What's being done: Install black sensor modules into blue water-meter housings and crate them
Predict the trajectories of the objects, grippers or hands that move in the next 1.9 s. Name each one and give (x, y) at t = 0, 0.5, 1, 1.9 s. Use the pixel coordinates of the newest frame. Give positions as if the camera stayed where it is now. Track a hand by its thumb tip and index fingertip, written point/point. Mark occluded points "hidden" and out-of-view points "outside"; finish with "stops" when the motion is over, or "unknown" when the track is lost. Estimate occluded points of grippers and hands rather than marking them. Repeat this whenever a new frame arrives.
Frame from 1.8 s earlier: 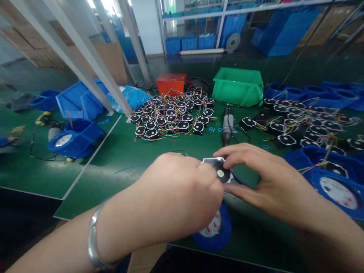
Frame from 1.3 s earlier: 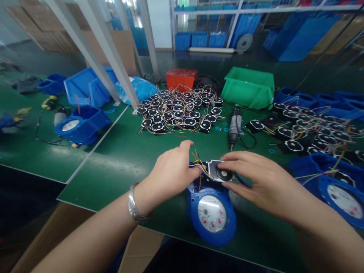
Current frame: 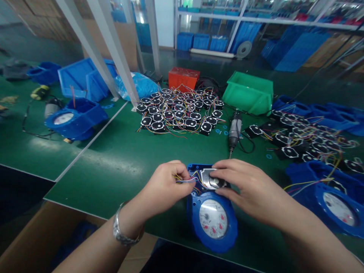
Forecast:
blue water-meter housing: (212, 210) (212, 210) (212, 210) (212, 201)
electric screwdriver: (234, 130) (234, 130) (234, 130) (239, 122)
left hand: (193, 181)/(188, 187) (194, 182)/(190, 188) (214, 163)/(209, 141) (217, 183)/(217, 178)
right hand: (218, 184)/(210, 176) (218, 186)/(210, 178) (228, 146)/(221, 141) (234, 127)/(243, 122)

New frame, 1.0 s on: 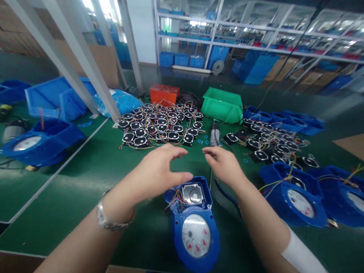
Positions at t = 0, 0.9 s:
blue water-meter housing: (194, 223) (194, 215)
left hand: (190, 176)/(187, 155) (198, 195)/(199, 189)
right hand: (206, 156)/(200, 152) (212, 137)/(220, 132)

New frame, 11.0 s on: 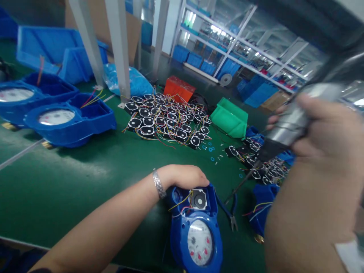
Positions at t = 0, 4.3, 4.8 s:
blue water-meter housing: (197, 228) (302, 222) (302, 222)

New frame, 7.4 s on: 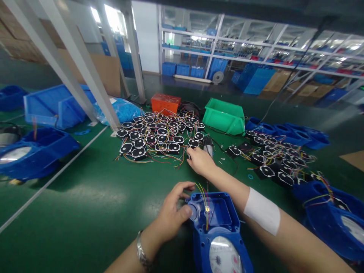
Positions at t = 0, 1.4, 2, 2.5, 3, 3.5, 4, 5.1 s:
electric screwdriver: (208, 149) (208, 149) (208, 149) (208, 149) (209, 151) (207, 151) (292, 117) (361, 158)
blue water-meter housing: (218, 237) (221, 248) (221, 248) (221, 249) (221, 245) (220, 246) (219, 247) (228, 236)
black sensor module with wires: (191, 154) (235, 202) (222, 211) (216, 213) (217, 213) (218, 212) (216, 212) hidden
left hand: (190, 205)/(195, 185) (203, 199)/(200, 197) (193, 209)/(201, 204) (198, 224)/(193, 190) (224, 210)/(218, 199) (223, 212)/(217, 198) (220, 212)/(220, 200) (332, 169)/(331, 154)
right hand: (189, 159)/(189, 152) (244, 212)/(236, 202) (227, 219)/(213, 213) (231, 205)/(217, 200) (204, 160)/(206, 158) (203, 153)/(212, 147) (271, 121)/(278, 114) (359, 155)/(342, 137)

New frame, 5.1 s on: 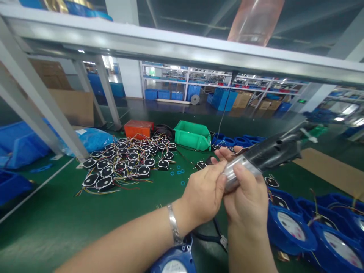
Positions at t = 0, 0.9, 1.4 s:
electric screwdriver: (250, 163) (240, 158) (238, 164)
left hand: (224, 176)/(230, 164) (220, 163)/(221, 171) (224, 177)/(229, 185)
right hand: (234, 164)/(235, 150) (222, 159)/(225, 151) (230, 159)/(230, 149)

